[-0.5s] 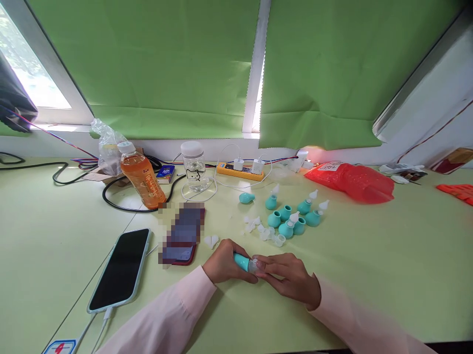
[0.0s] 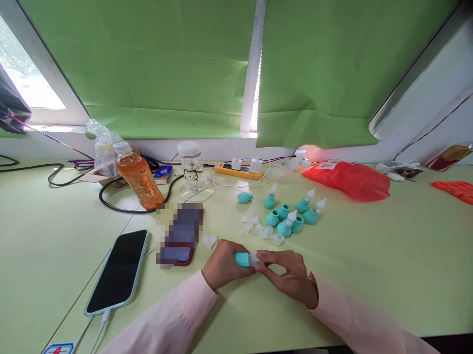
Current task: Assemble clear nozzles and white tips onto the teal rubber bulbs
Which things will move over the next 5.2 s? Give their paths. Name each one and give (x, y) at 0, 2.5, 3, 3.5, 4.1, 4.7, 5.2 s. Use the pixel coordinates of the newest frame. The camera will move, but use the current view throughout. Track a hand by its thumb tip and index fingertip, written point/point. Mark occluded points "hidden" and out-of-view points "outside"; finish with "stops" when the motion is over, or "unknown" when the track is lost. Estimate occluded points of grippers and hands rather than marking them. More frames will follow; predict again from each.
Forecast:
teal rubber bulb: (242, 260) (254, 266) (226, 249) (225, 240) (235, 258) (236, 263) (219, 228)
clear plastic nozzle: (254, 260) (270, 249) (241, 231) (239, 229) (246, 250) (248, 257) (229, 218)
white cone tip: (213, 240) (213, 240) hidden hidden (255, 246) (255, 255) (238, 211)
left hand: (257, 269)/(249, 268) (264, 245)/(270, 259) (234, 230)/(233, 232) (238, 239)/(235, 232) (249, 257)/(250, 248) (251, 263)/(252, 253) (234, 225)/(231, 217)

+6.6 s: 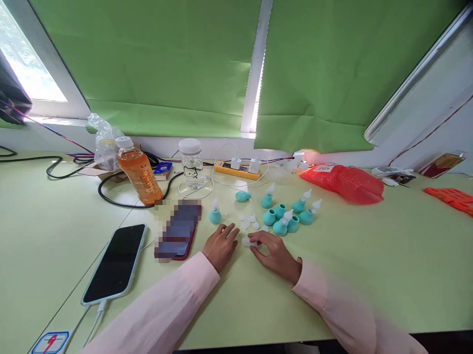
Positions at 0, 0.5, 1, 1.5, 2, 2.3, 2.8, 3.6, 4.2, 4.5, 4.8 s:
left hand: (235, 241)/(241, 232) (239, 238)/(240, 241) (240, 240)/(242, 239) (245, 243)/(242, 239) (247, 241)/(246, 241) (243, 246)/(251, 238) (242, 254)/(253, 246) (244, 240)/(248, 243) (244, 242)/(243, 242) (244, 242)/(242, 242) (241, 238)/(245, 236)
right hand: (254, 247)/(249, 244) (250, 246)/(250, 235) (253, 242)/(249, 231) (253, 243)/(251, 232) (253, 244)/(251, 234) (255, 241)/(252, 229) (253, 245)/(251, 233) (252, 251)/(260, 246) (276, 242)/(273, 236) (309, 219)/(309, 212) (292, 228)/(293, 217)

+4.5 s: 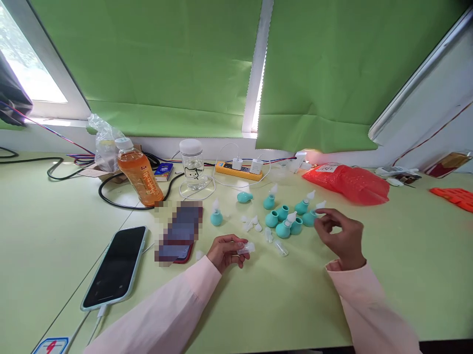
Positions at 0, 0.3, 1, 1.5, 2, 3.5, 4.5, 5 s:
teal rubber bulb: (296, 226) (297, 224) (318, 224) (273, 261) (267, 263) (267, 263) (268, 264) (267, 268)
clear plastic nozzle: (248, 249) (247, 243) (246, 242) (249, 250) (251, 254) (251, 257) (253, 256) (252, 260)
white cone tip: (200, 255) (200, 255) (200, 255) (200, 255) (200, 255) hidden (242, 249) (243, 257)
left hand: (246, 246)/(245, 246) (243, 242)/(247, 239) (244, 241)/(246, 237) (250, 250)/(251, 249) (256, 253)/(252, 254) (256, 268)/(258, 252) (242, 258)/(243, 247) (243, 264)/(244, 258)
right hand: (313, 221)/(313, 214) (295, 230)/(297, 219) (312, 230)/(328, 224) (264, 261)/(264, 252) (263, 262)/(259, 257) (256, 274)/(256, 263) (254, 267)/(255, 263) (256, 267)/(253, 260)

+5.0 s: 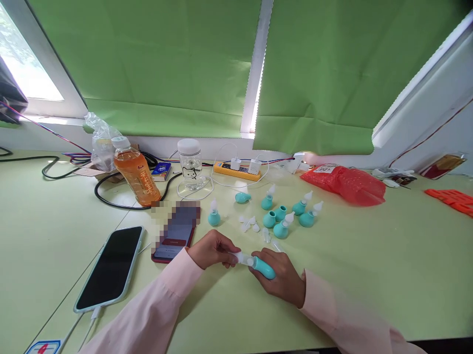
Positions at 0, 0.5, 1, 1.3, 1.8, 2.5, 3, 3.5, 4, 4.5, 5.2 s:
teal rubber bulb: (264, 268) (264, 264) (266, 264) (265, 265) (264, 269) (278, 260) (330, 224) (299, 228) stops
clear plastic nozzle: (249, 261) (250, 258) (252, 261) (251, 262) (249, 263) (263, 256) (334, 204) (307, 218) stops
white cone tip: (240, 258) (242, 256) (244, 259) (244, 260) (241, 260) (251, 254) (334, 192) (310, 213) stops
left hand: (240, 264)/(242, 258) (241, 260)/(245, 258) (242, 263)/(246, 256) (243, 263)/(246, 258) (247, 266)/(249, 257) (249, 259)/(251, 240) (217, 253)/(214, 250) (218, 246)/(219, 250) (228, 249)/(226, 251) (232, 249)/(233, 253) (237, 248)/(240, 248)
right hand: (253, 268)/(251, 260) (251, 269)/(252, 265) (252, 273)/(253, 267) (250, 274)/(252, 269) (249, 275)/(251, 269) (263, 264)/(259, 254) (327, 210)/(326, 207) (301, 219)/(306, 216) (312, 213)/(324, 202) (258, 244)/(249, 234) (260, 249)/(252, 237)

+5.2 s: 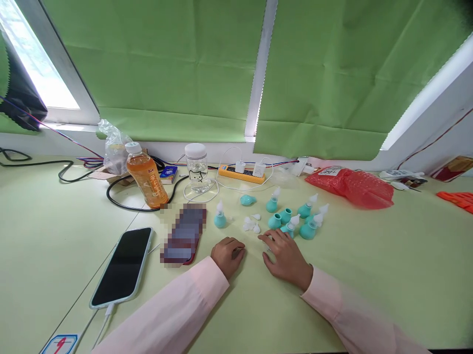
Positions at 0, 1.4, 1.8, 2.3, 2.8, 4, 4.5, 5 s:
left hand: (243, 249)/(246, 250) (253, 253)/(252, 251) (252, 253)/(256, 250) (251, 255)/(259, 248) (252, 261)/(263, 247) (251, 251)/(253, 240) (248, 254)/(249, 249) (245, 247)/(252, 247)
right hand: (265, 251)/(258, 239) (257, 253)/(253, 244) (258, 251)/(255, 244) (259, 248)/(257, 244) (261, 248)/(259, 244) (260, 256)/(261, 248) (266, 243)/(264, 226) (281, 221)/(272, 220)

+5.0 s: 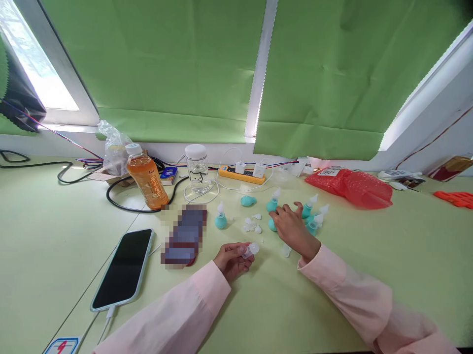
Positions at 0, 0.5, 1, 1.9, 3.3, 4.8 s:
teal rubber bulb: (273, 223) (251, 260) (268, 248) (269, 258) (237, 255) (236, 267)
clear plastic nozzle: (251, 251) (243, 239) (247, 242) (254, 255) (243, 235) (251, 252)
white cone tip: (258, 229) (258, 229) (258, 229) (258, 229) (258, 229) (258, 245)
left hand: (247, 248)/(253, 248) (241, 241)/(243, 235) (247, 252)/(248, 237) (255, 256)/(255, 250) (242, 238)/(246, 241) (251, 251)/(254, 260)
right hand: (282, 221)/(273, 221) (254, 267)/(246, 255) (260, 255)/(255, 242) (264, 258)/(261, 257) (270, 247)/(266, 238) (261, 247)/(263, 241)

